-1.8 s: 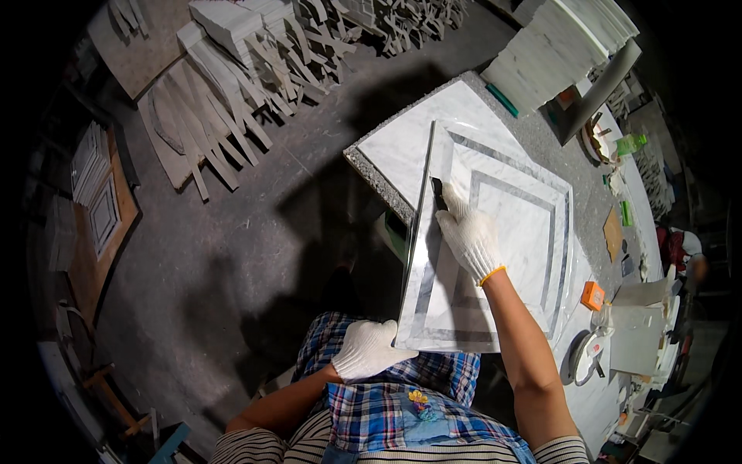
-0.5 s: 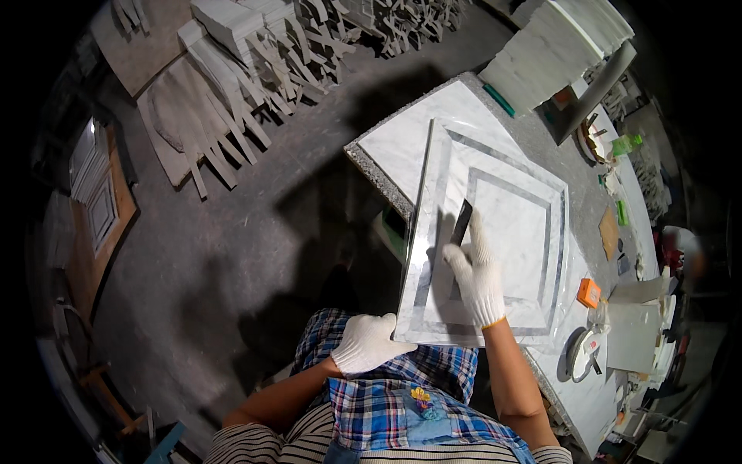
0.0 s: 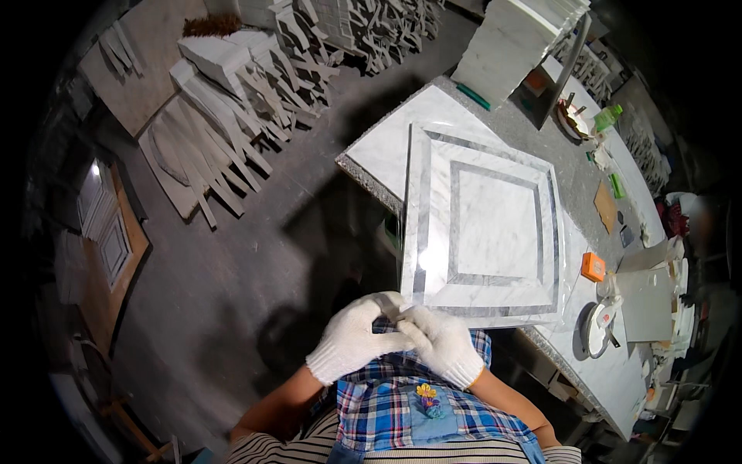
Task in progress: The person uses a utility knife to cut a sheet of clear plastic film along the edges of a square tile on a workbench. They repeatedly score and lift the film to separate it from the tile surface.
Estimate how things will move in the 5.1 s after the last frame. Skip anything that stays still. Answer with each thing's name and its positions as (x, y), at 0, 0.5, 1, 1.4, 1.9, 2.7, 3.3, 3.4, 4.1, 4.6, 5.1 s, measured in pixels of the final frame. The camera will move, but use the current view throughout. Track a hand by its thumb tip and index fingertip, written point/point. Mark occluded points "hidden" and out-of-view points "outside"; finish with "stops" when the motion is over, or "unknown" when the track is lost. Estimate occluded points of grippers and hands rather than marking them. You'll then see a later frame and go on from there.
dark metal utility knife blade: (401, 313) (434, 296) (478, 256) (432, 226) (428, 219) (427, 218) (424, 215) (421, 218) (415, 248) (414, 275) (420, 270)
left hand: (403, 337)/(395, 305) (397, 232)/(387, 217) (425, 266)/(419, 224) (377, 293)/(365, 270) (414, 335)/(407, 326) (417, 335)/(401, 329) (417, 334)/(398, 330) stops
right hand: (403, 325)/(407, 322) (441, 315)/(433, 316) (478, 275)/(469, 276) (439, 243)/(444, 242) (434, 238)/(435, 214) (433, 239)/(434, 218) (431, 234)/(432, 213) (431, 236)/(431, 215) (427, 268)/(424, 242) (428, 290)/(425, 265) (431, 291)/(430, 264)

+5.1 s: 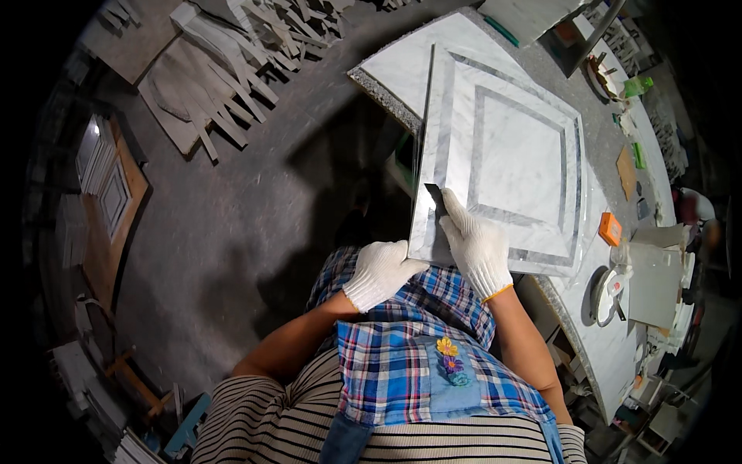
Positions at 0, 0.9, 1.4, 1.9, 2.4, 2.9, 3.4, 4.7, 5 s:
dark metal utility knife blade: (436, 197) (421, 227) (419, 257) (447, 274) (439, 275) (409, 279) (392, 280) (432, 273) (433, 272)
left hand: (424, 265)/(404, 260) (421, 262)/(406, 259) (417, 260)/(405, 258) (417, 277)/(408, 274) (430, 290)/(431, 285) (426, 300)/(424, 297) (380, 224)/(376, 240) (438, 162)/(435, 167) (435, 157)/(431, 170)
right hand: (446, 222)/(447, 192) (439, 245)/(434, 221) (439, 275)/(434, 243) (444, 304)/(456, 267) (431, 298)/(431, 296) (410, 308)/(410, 290) (398, 305)/(398, 298) (427, 296)/(426, 300) (429, 296)/(427, 300)

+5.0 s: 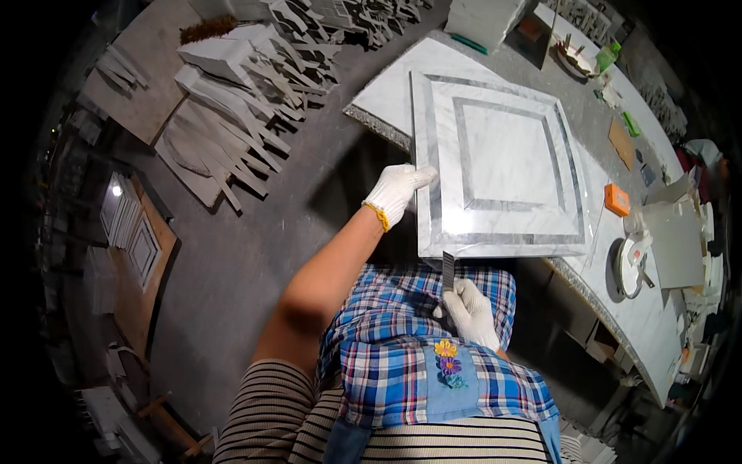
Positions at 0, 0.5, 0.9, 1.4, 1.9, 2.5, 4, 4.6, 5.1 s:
dark metal utility knife blade: (448, 271) (462, 264) (495, 240) (464, 239) (448, 257) (443, 266) (454, 249) stops
left hand: (430, 168)/(430, 180) (429, 220)/(436, 230) (444, 262)/(443, 272) (444, 267)/(444, 278) (439, 271)/(439, 276) (429, 275)/(433, 279) (436, 263)/(416, 262) stops
right hand: (447, 294)/(447, 299) (462, 283)/(454, 284) (491, 261)/(482, 262) (471, 260)/(472, 254) (456, 277)/(457, 266) (456, 281)/(453, 278) (454, 271)/(464, 240) (451, 272)/(461, 240) (450, 275)/(459, 244)

